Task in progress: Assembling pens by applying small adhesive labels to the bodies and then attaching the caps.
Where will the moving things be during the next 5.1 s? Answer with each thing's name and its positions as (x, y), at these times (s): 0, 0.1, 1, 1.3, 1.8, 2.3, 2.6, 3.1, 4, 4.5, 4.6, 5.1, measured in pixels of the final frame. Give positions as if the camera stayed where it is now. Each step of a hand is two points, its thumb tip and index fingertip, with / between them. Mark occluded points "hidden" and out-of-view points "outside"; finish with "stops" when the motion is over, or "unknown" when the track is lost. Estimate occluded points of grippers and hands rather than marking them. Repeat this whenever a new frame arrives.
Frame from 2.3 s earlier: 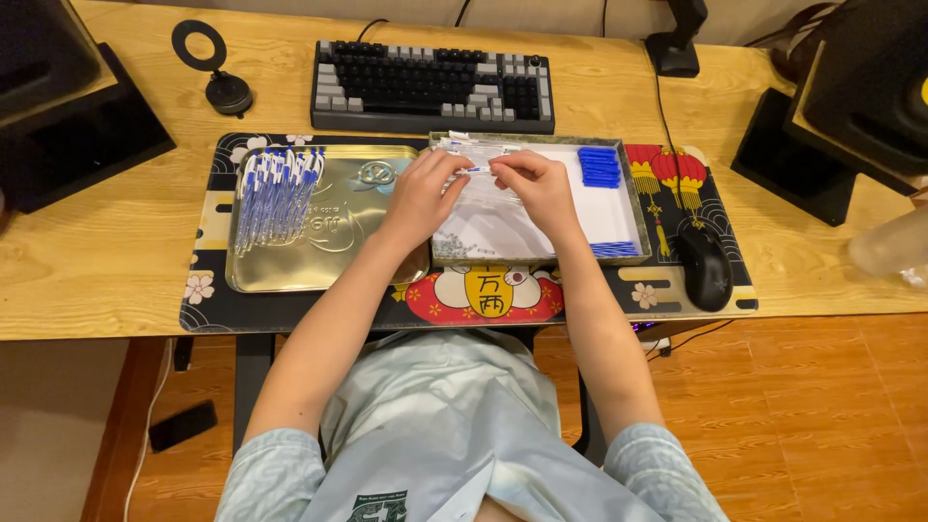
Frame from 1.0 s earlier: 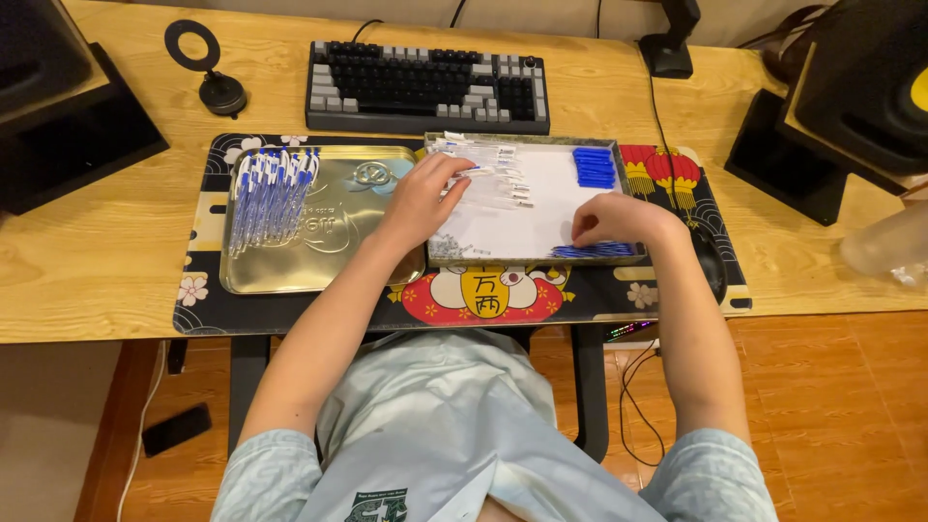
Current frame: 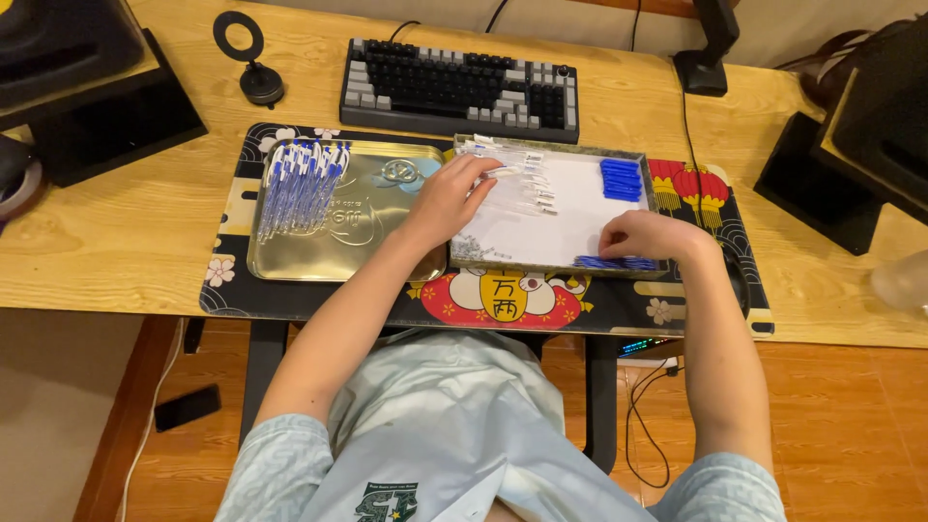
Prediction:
clear pen barrel with white clip: (484, 173) (484, 172) (489, 203) (487, 200) (479, 190) stops
thin blue ink refill: (609, 258) (609, 257) (566, 208) (563, 204) (548, 167) (561, 156) (540, 163) hidden hidden hidden hidden hidden
blue pen plunger cap: hidden hidden hidden hidden hidden hidden hidden hidden (617, 210) (573, 175) (567, 162) (543, 153)
left hand: (492, 181)/(499, 167) (492, 180)/(499, 167) (504, 210)/(505, 203) (500, 204)/(502, 198) (497, 198)/(498, 190) (497, 188)/(496, 177) stops
right hand: (604, 258)/(606, 260) (604, 261)/(607, 261) (541, 212)/(534, 205) (539, 209)/(532, 202) (542, 175)/(537, 168) (572, 156)/(567, 148) (551, 160)/(545, 154) (592, 184)/(588, 180) (616, 214)/(616, 210) (575, 190)/(572, 174) (561, 175)/(559, 159) (532, 169)/(534, 157)

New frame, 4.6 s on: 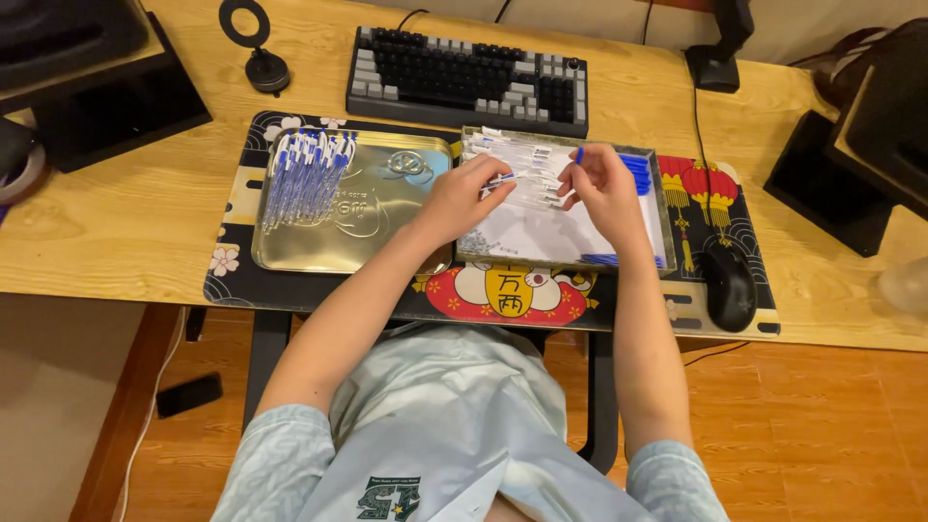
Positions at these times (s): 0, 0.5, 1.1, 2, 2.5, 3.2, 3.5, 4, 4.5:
clear pen barrel with white clip: (483, 187) (483, 183) (481, 180) (484, 181) (481, 183) (482, 185) (491, 174) (496, 172) (504, 170)
blue pen plunger cap: (579, 157) (555, 147) (547, 162) (541, 166) (528, 176) hidden hidden hidden hidden
right hand: (573, 170)/(571, 154) (543, 163)/(546, 152) (529, 169)/(536, 157) (522, 174)/(524, 164) (520, 176)/(509, 189) (520, 177)/(521, 181) (540, 163)/(537, 170) (538, 168)/(519, 167) (555, 156)/(522, 155)

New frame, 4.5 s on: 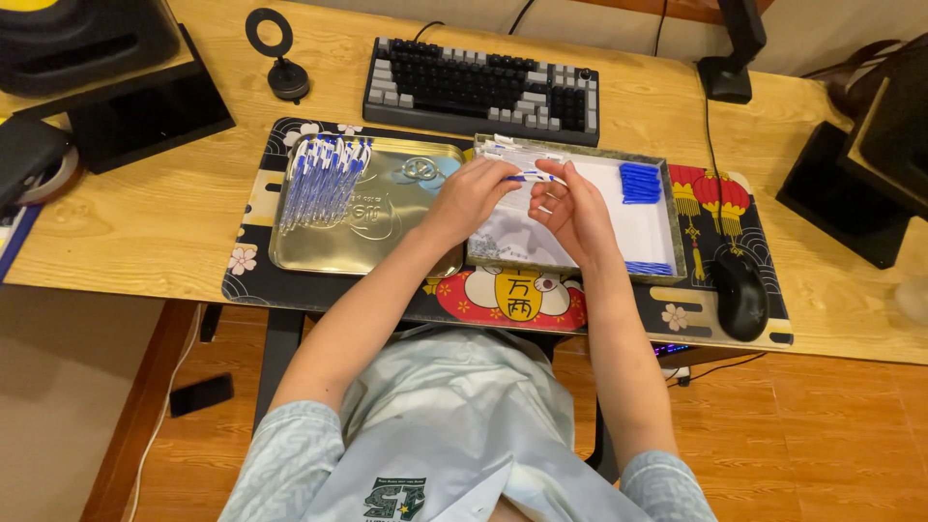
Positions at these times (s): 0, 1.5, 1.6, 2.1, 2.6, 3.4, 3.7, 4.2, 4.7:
clear pen barrel with white clip: (518, 178) (498, 168) (448, 172) (357, 176) (343, 173) hidden hidden hidden hidden
left hand: (520, 183)/(520, 174) (501, 177)/(495, 166) (471, 170)/(465, 161) (373, 162)/(359, 152) (357, 159)/(344, 153) (383, 155)/(377, 152) (425, 158)/(422, 156) (407, 287)/(413, 296) (412, 322)/(422, 331)
right hand: (568, 165)/(536, 164) (579, 165)/(552, 160) (578, 165)/(554, 161) (569, 167)/(549, 161) (569, 166)/(552, 160) (548, 224)/(547, 217) (552, 219)/(556, 213) (618, 273)/(606, 282) (607, 277)/(603, 281)

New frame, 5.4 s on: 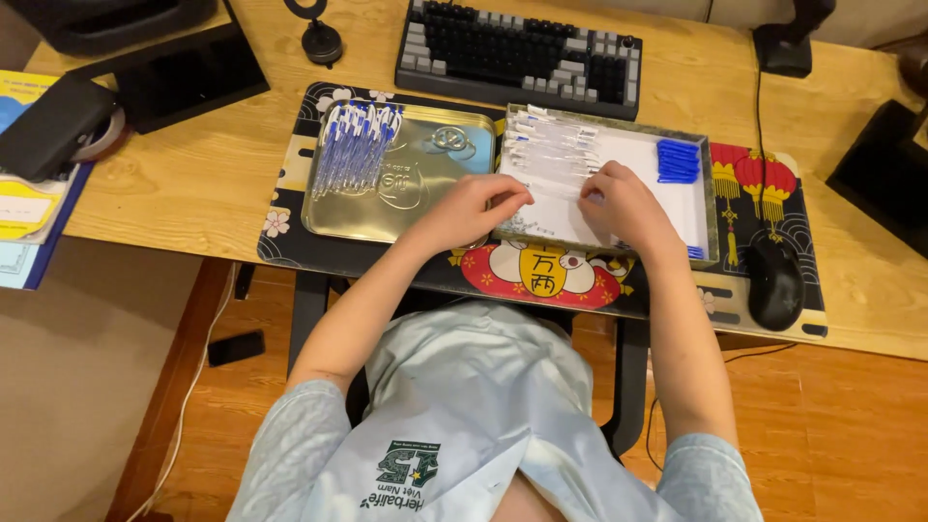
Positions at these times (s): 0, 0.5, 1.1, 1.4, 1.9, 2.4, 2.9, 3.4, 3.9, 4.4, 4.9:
clear pen barrel with white clip: (552, 183) (557, 182) (538, 156) (529, 149) (533, 136) (525, 165) (542, 156) (538, 167) (536, 166) (532, 161) (524, 160)
left hand: (524, 197)/(530, 200) (556, 187)/(564, 166) (536, 165)/(548, 154) (527, 161)/(548, 136) (534, 154)/(544, 137) (538, 165)/(542, 160) (537, 164)/(542, 127) (548, 175)/(556, 164) (546, 173)/(554, 162) (546, 167)/(546, 157) (544, 167)/(544, 156)
right hand: (582, 206)/(586, 198) (577, 185)/(580, 177) (553, 235)/(554, 233) (554, 227)/(552, 222) (549, 232)/(546, 223) (556, 205)/(549, 192) (592, 158)/(587, 151) (579, 166)/(574, 157) (577, 167)/(572, 156) (574, 165)/(568, 155) (573, 175)/(569, 164)

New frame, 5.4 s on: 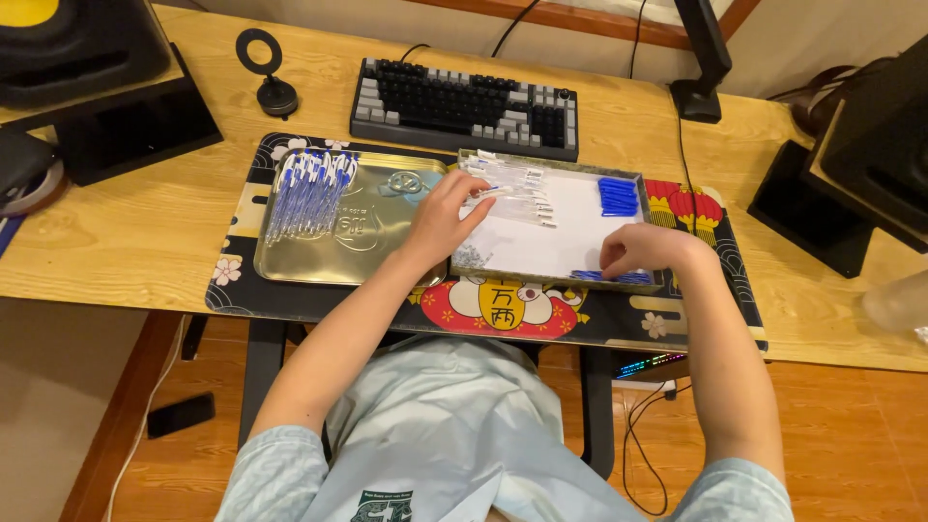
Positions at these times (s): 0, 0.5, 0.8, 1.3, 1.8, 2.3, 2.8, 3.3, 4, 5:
thin blue ink refill: hidden (608, 270) (612, 262) (587, 201) (544, 176) (557, 172) (549, 176) (537, 185) hidden hidden
right hand: (606, 277)/(604, 271) (610, 277)/(609, 274) (608, 268)/(605, 264) (581, 193)/(573, 185) (539, 183)/(533, 174) (551, 176)/(549, 168) (539, 180)/(539, 175) (539, 181)/(538, 183) (600, 212)/(596, 210) (614, 232)/(614, 225)

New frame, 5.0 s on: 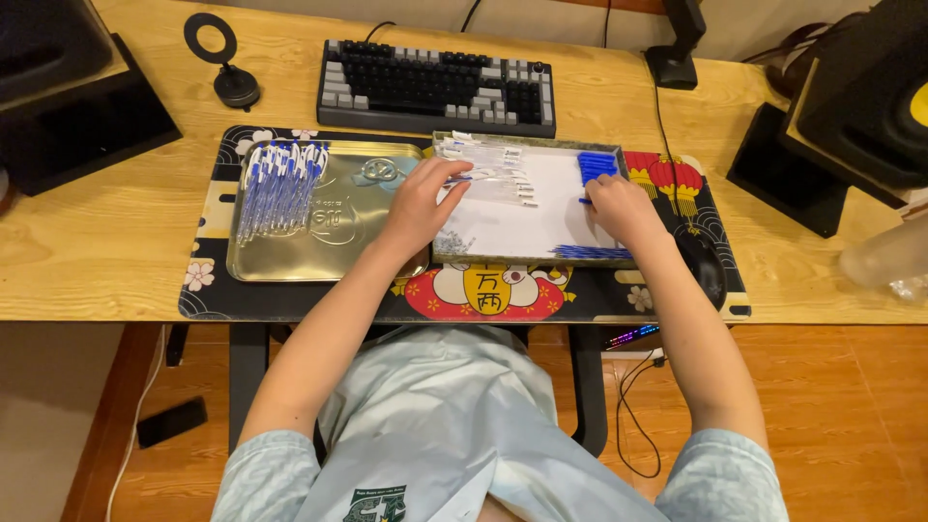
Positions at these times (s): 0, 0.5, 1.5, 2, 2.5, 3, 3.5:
clear pen barrel with white clip: (450, 181) (445, 182) (453, 182) (451, 190) (452, 189) (451, 193) (446, 204)
blue pen plunger cap: (596, 202) (546, 163) (514, 179) (508, 185) (511, 179) (503, 186) hidden
left hand: (466, 184)/(473, 168) (465, 183)/(470, 167) (463, 187)/(467, 173) (459, 194)/(467, 188) (460, 194)/(469, 186) (459, 194)/(470, 191) (474, 198)/(478, 198)
right hand: (596, 207)/(595, 200) (545, 169)/(540, 154) (500, 180)/(493, 170) (491, 192)/(489, 176) (497, 182)/(495, 168) (490, 191)/(488, 181) (478, 169)/(509, 123)

